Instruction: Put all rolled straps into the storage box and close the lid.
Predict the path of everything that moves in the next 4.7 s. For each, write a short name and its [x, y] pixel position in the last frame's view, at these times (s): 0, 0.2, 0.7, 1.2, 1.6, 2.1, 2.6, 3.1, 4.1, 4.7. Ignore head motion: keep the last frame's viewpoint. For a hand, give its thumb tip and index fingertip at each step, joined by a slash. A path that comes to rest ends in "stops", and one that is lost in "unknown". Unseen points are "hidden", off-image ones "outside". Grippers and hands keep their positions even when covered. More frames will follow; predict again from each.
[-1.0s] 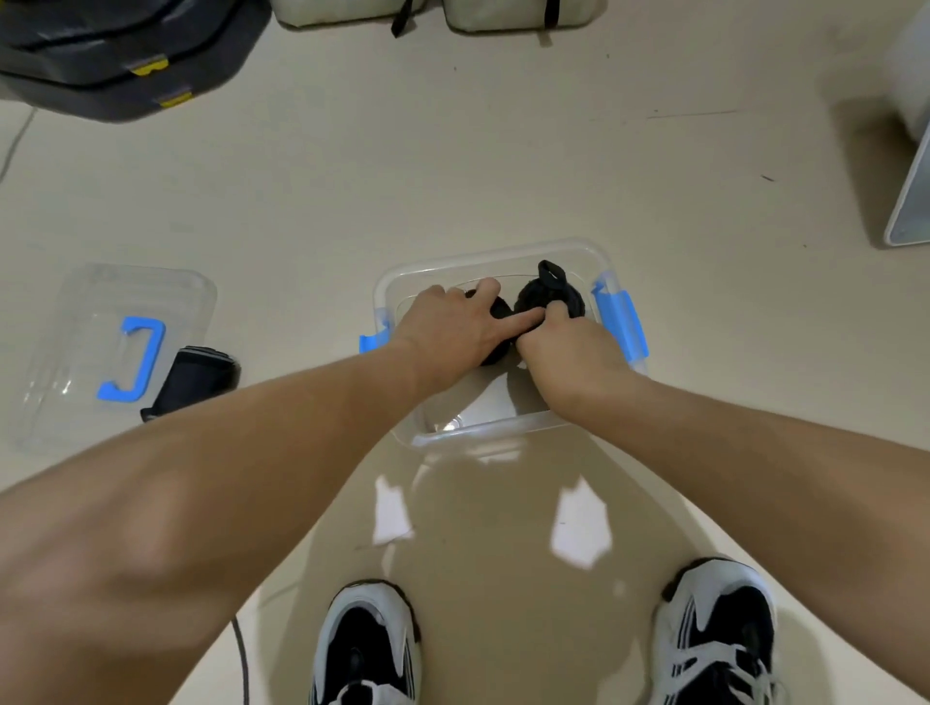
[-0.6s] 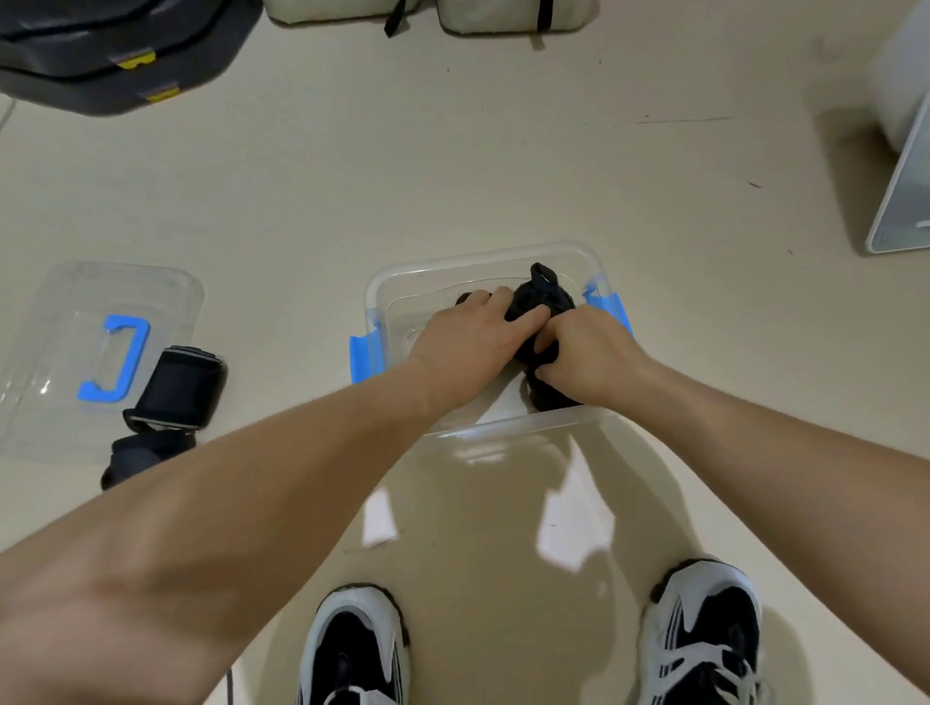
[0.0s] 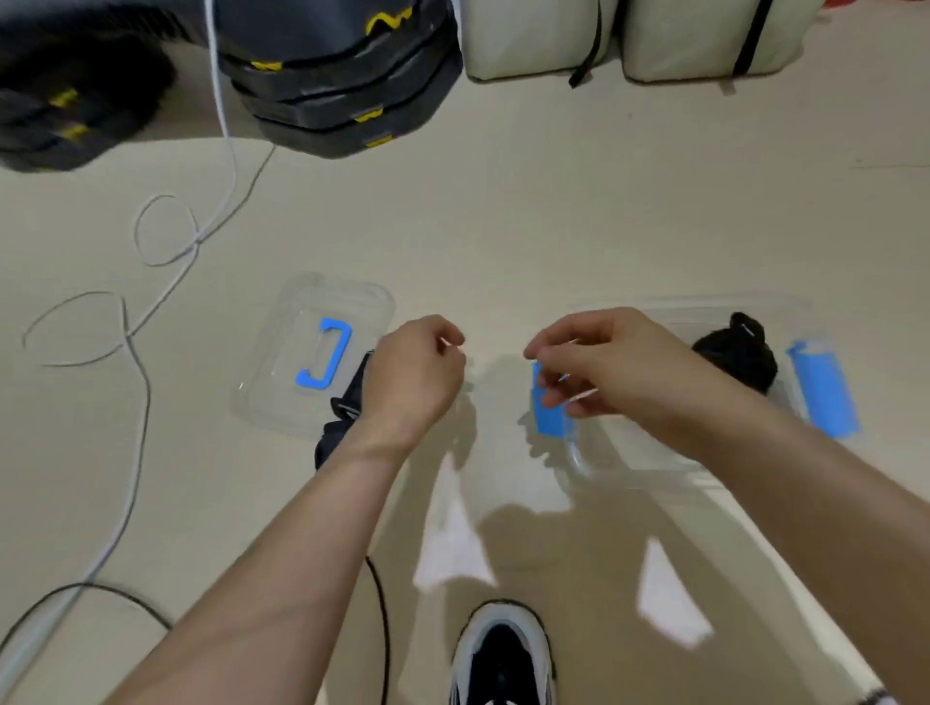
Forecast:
clear lid with blue handle: [312, 353] [312, 353] [312, 353] [312, 353] [312, 353] [312, 353] [312, 353] [312, 353] [382, 429] [487, 372]
rolled black strap with grey edge: [355, 387] [355, 387] [360, 364] [411, 372] [565, 330] [640, 433] [614, 456] [613, 451] [612, 441] [612, 441]
rolled black strap with loop tab: [334, 440] [360, 467] [383, 416] [543, 359] [656, 416] [659, 429] [661, 433] [671, 439] stops
left hand: [441, 347]/[460, 335] [363, 427]/[314, 403] [339, 377]/[365, 398] [414, 384]/[405, 350] [566, 335]/[559, 288] [622, 444]/[637, 415] [643, 438]/[603, 432] [669, 417]/[637, 414] [350, 461]/[320, 428] [370, 350]/[358, 336]
right hand: [540, 357]/[527, 361] [417, 430]/[410, 403] [364, 409]/[371, 397] [542, 335]/[535, 320] [649, 433]/[654, 388] [662, 442]/[661, 439] [670, 440]/[647, 415] [667, 408]/[649, 372] [430, 465]/[453, 417] [520, 338]/[495, 296]

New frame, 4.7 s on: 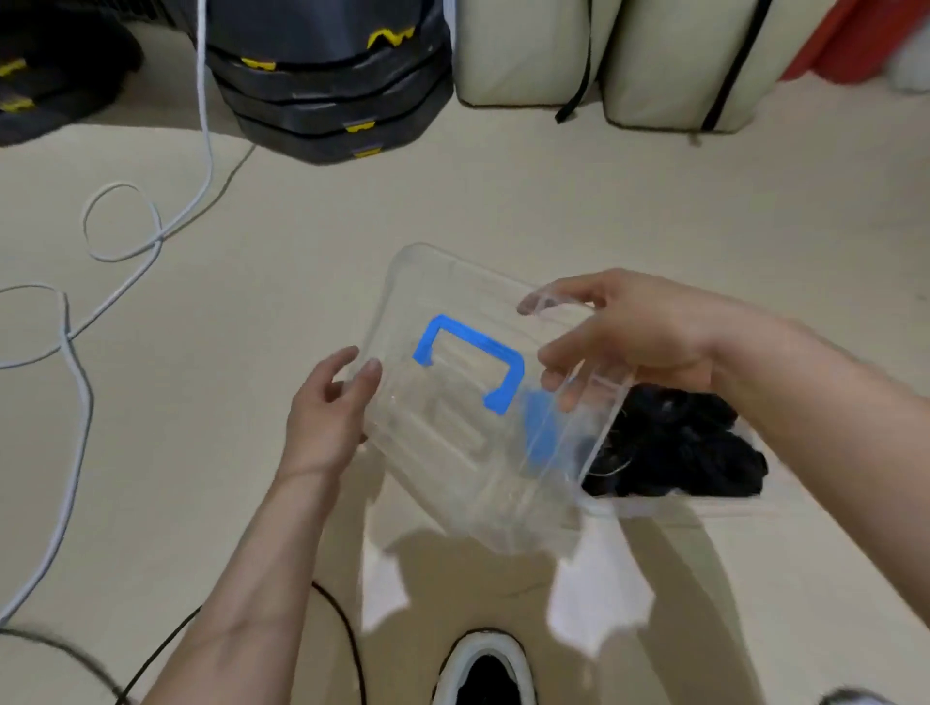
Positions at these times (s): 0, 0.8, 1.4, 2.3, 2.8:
clear lid with blue handle: [487, 392] [678, 370] [666, 424] [662, 438] [663, 435]
left hand: [375, 365]/[358, 350] [595, 338]/[564, 332] [587, 385]/[564, 336] [570, 446]/[562, 428] [576, 426]/[537, 380]
right hand: [545, 364]/[518, 321] [844, 376]/[820, 377] [814, 431]/[797, 393] [784, 482]/[763, 458] [820, 476]/[792, 460]

